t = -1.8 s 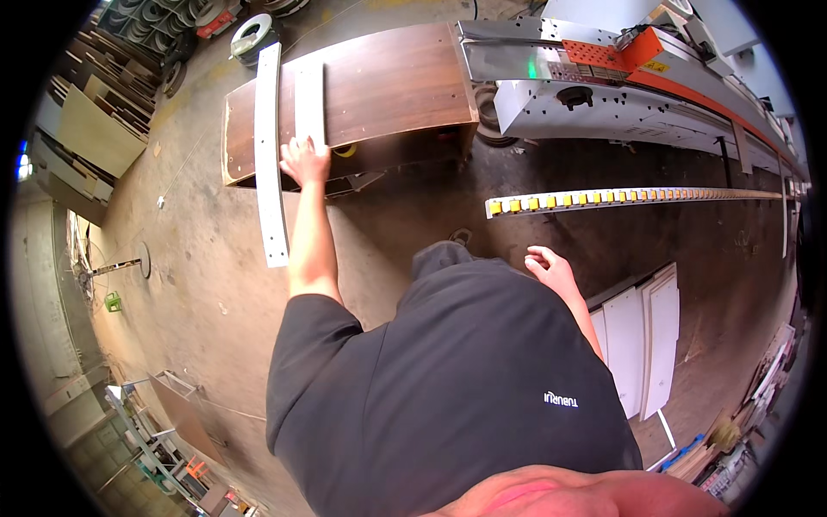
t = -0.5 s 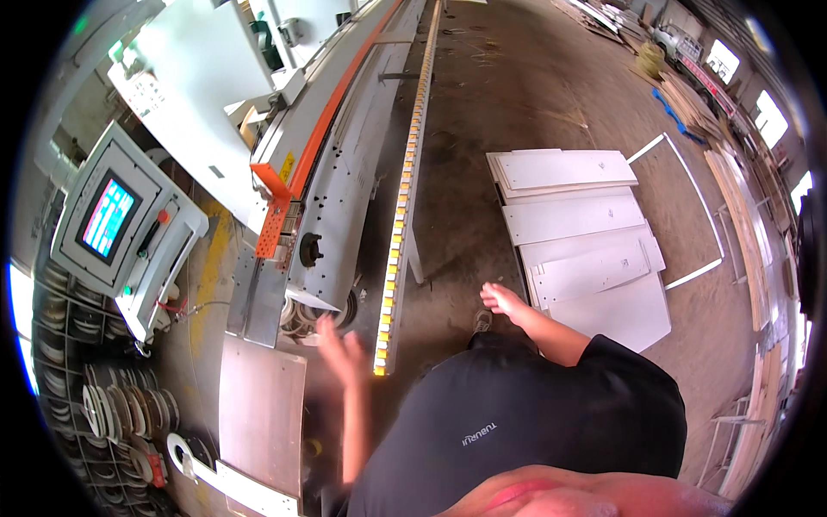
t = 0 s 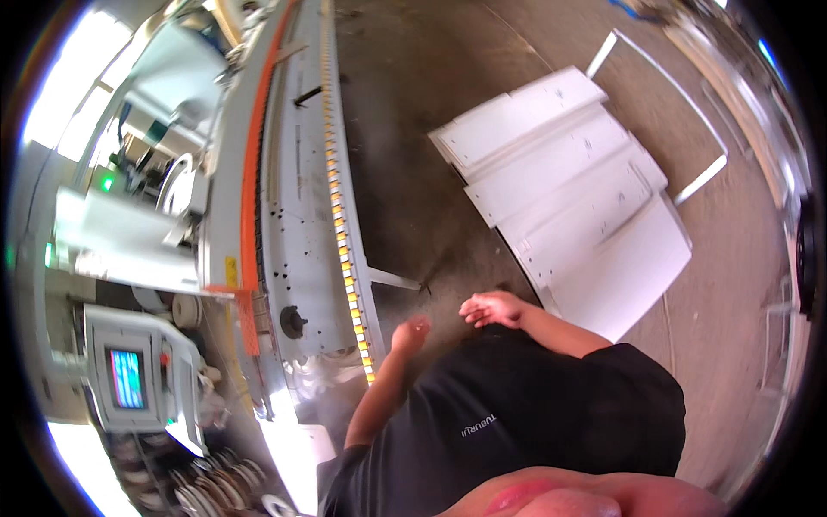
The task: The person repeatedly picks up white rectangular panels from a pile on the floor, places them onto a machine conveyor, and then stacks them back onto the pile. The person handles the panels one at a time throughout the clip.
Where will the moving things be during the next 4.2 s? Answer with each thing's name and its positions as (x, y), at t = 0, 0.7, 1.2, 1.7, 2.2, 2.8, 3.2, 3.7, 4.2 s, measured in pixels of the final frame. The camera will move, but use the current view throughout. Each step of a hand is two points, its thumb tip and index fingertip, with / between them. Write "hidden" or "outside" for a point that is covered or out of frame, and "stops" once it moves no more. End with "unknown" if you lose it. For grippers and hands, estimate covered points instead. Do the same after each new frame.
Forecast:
white notched panel with drilled holes: (597, 230) (597, 230) (597, 230) (564, 206) (539, 213) (457, 260) (422, 287) (401, 313) (372, 317)
left hand: (427, 321)/(423, 318) (435, 262)/(420, 233) (450, 175)/(442, 141) (497, 255)/(501, 248) (471, 261)/(470, 261) (372, 301)/(369, 312) (321, 341)/(324, 351) (310, 345)/(297, 337) (326, 356)/(316, 364)
right hand: (475, 295)/(465, 309) (530, 287)/(526, 289) (542, 290)/(535, 293) (512, 274)/(503, 275) (486, 279)/(474, 288) (521, 268)/(517, 275) (567, 232)/(559, 233) (539, 250)/(539, 258) (504, 270)/(506, 274)

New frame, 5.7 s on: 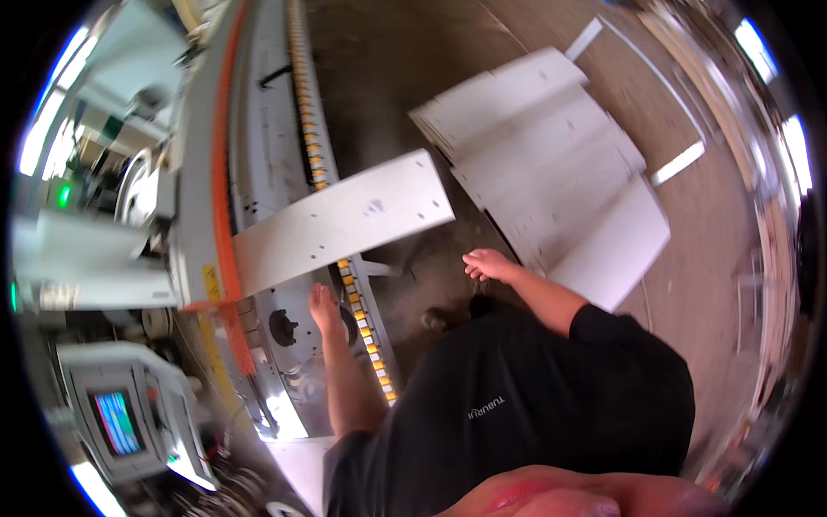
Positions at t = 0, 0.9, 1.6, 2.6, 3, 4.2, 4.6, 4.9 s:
white notched panel with drilled holes: (575, 213) (575, 213) (550, 218) (487, 247) (435, 283) (417, 305) (412, 289) (391, 300)
left hand: (325, 288)/(320, 284) (346, 299)/(332, 302) (346, 296)/(328, 296) (429, 302)/(431, 288) (335, 362)/(335, 355) (283, 397)/(302, 404) outside (359, 379)/(367, 389)
right hand: (466, 257)/(467, 265) (513, 247)/(529, 235) (514, 269)/(504, 275) (513, 253)/(514, 255) (545, 224)/(557, 237) (525, 250)/(531, 259) (519, 250)/(527, 254) (492, 262)/(500, 263)

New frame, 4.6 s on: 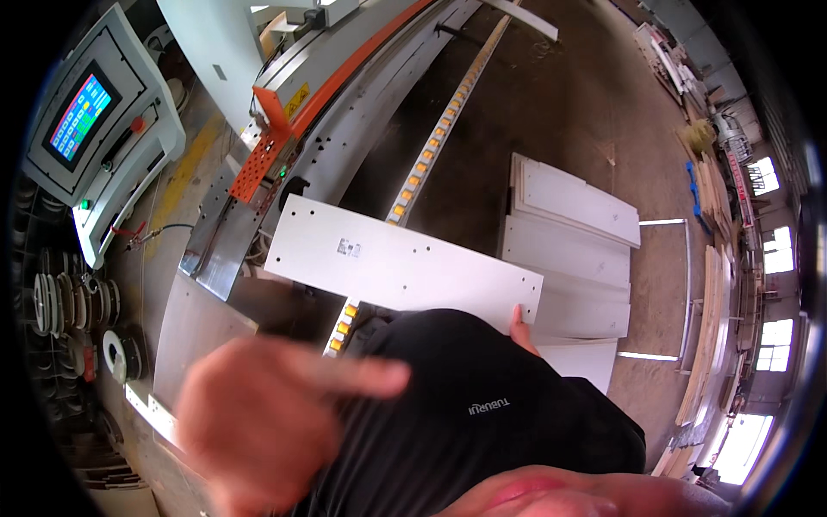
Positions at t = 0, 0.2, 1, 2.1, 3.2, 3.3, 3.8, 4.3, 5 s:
white notched panel with drilled holes: (407, 268) (383, 261) (357, 248) outside stops
long white panel with drilled holes: (581, 310) (581, 310) (581, 310) (581, 310) (559, 304) (559, 297) (548, 271) (500, 272) (449, 277)
left hand: outside/(293, 446) (374, 284)/(364, 300) (307, 253)/(279, 251) (407, 233)/(407, 232) (488, 293)/(480, 297) (479, 286)/(472, 291) (417, 242)/(407, 249) (357, 222)/(343, 233) (297, 214)/(296, 202)
right hand: (523, 306)/(519, 315) (500, 297)/(497, 305) (455, 310)/(461, 317) (466, 314)/(467, 318) (454, 405)/(449, 409) (459, 401)/(454, 404) (520, 325)/(510, 329) (511, 309)/(504, 310) (551, 339)/(541, 338)

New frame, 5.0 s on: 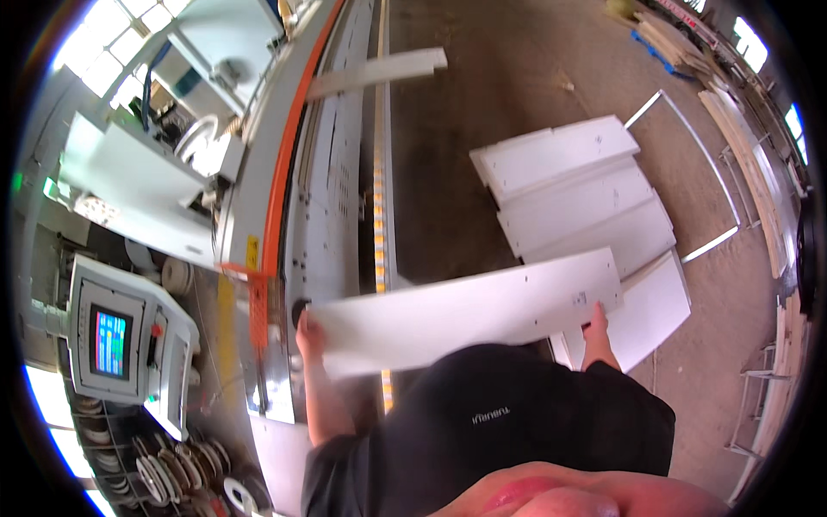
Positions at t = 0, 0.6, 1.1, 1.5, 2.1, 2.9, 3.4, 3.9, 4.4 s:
long white panel with drilled holes: (463, 313) (464, 304) (410, 318) (396, 314) (415, 266) (435, 37) stops
left hand: (316, 324)/(312, 315) (298, 296)/(256, 291) (366, 350)/(338, 345) (336, 345)/(318, 348) (332, 302)/(314, 307) (430, 329)/(427, 326) (592, 290)/(578, 213) (540, 257)/(541, 226) (496, 262)/(491, 266)
right hand: (603, 306)/(595, 309) (598, 303)/(593, 302) (570, 314)/(559, 318) (548, 328)/(539, 334) (537, 279)/(534, 284) (545, 335)/(543, 337) (557, 316)/(557, 329) (558, 304)/(555, 314) (556, 367)/(552, 375)

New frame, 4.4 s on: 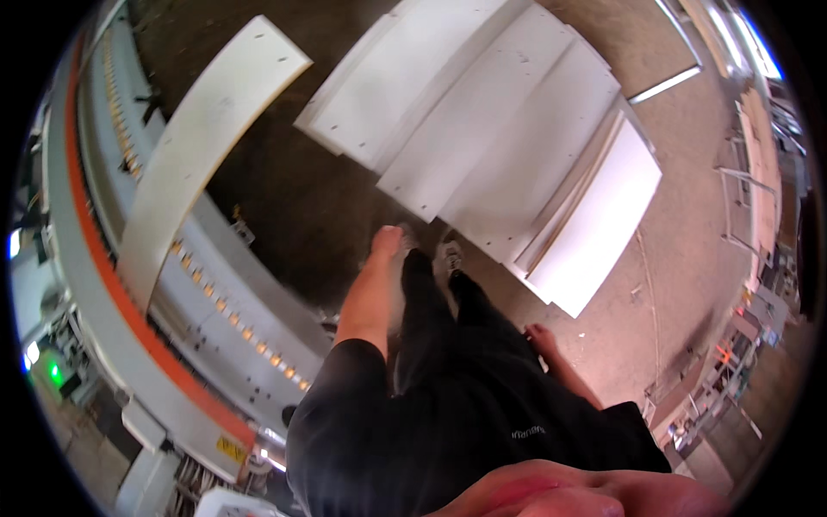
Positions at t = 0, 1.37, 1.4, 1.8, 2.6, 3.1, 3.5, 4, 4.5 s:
long white panel with drilled holes: (476, 116) (423, 298) (424, 302) (425, 341) (375, 389) (362, 403) (344, 376) (142, 147) (142, 147)
left hand: (405, 229)/(403, 233) (353, 419)/(364, 414) (352, 421)/(364, 416) (336, 440)/(346, 436) (349, 432)/(342, 440) (341, 437)/(333, 439) (320, 419)/(312, 422) (334, 395)/(330, 391) (401, 327)/(402, 321)
right hand: (528, 325)/(527, 328) (477, 216)/(472, 221) (477, 220)/(472, 225) (566, 189)/(548, 186) (548, 302)/(552, 290) (532, 324)/(547, 320) (518, 295)/(528, 291) (483, 306)/(477, 297) (510, 300)/(510, 302)

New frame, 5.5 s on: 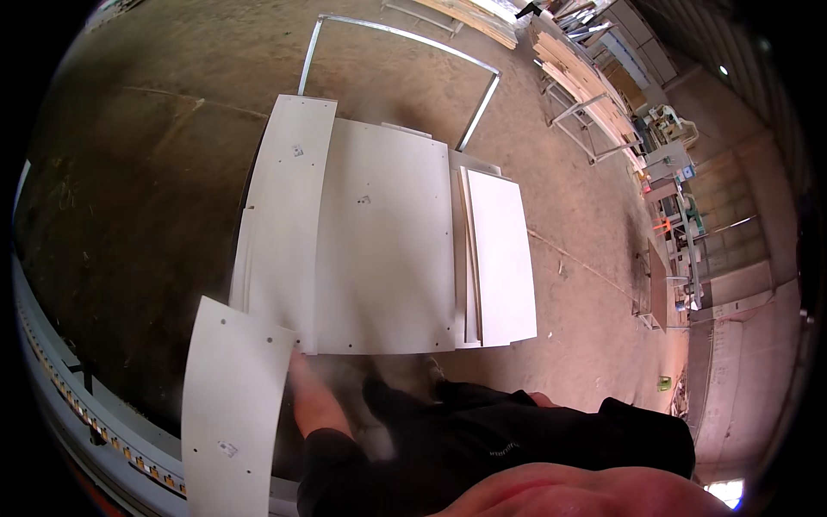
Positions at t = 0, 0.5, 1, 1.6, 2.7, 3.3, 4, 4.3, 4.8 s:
long white panel with drilled holes: (284, 213) (288, 243) (366, 379) (418, 447) (404, 449) (444, 504) (380, 494) (365, 482) (319, 470)
left hand: (284, 333)/(282, 339) (306, 370)/(303, 368) (411, 487)/(410, 480) outside outside outside outside outside (393, 446)/(390, 442)
right hand: (524, 388)/(516, 395) (499, 360)/(496, 366) (394, 309)/(394, 311) (402, 329)/(396, 335) (489, 308)/(477, 311) (503, 372)/(498, 377) (451, 369)/(445, 367) (439, 385)/(435, 384) (451, 340)/(453, 343)

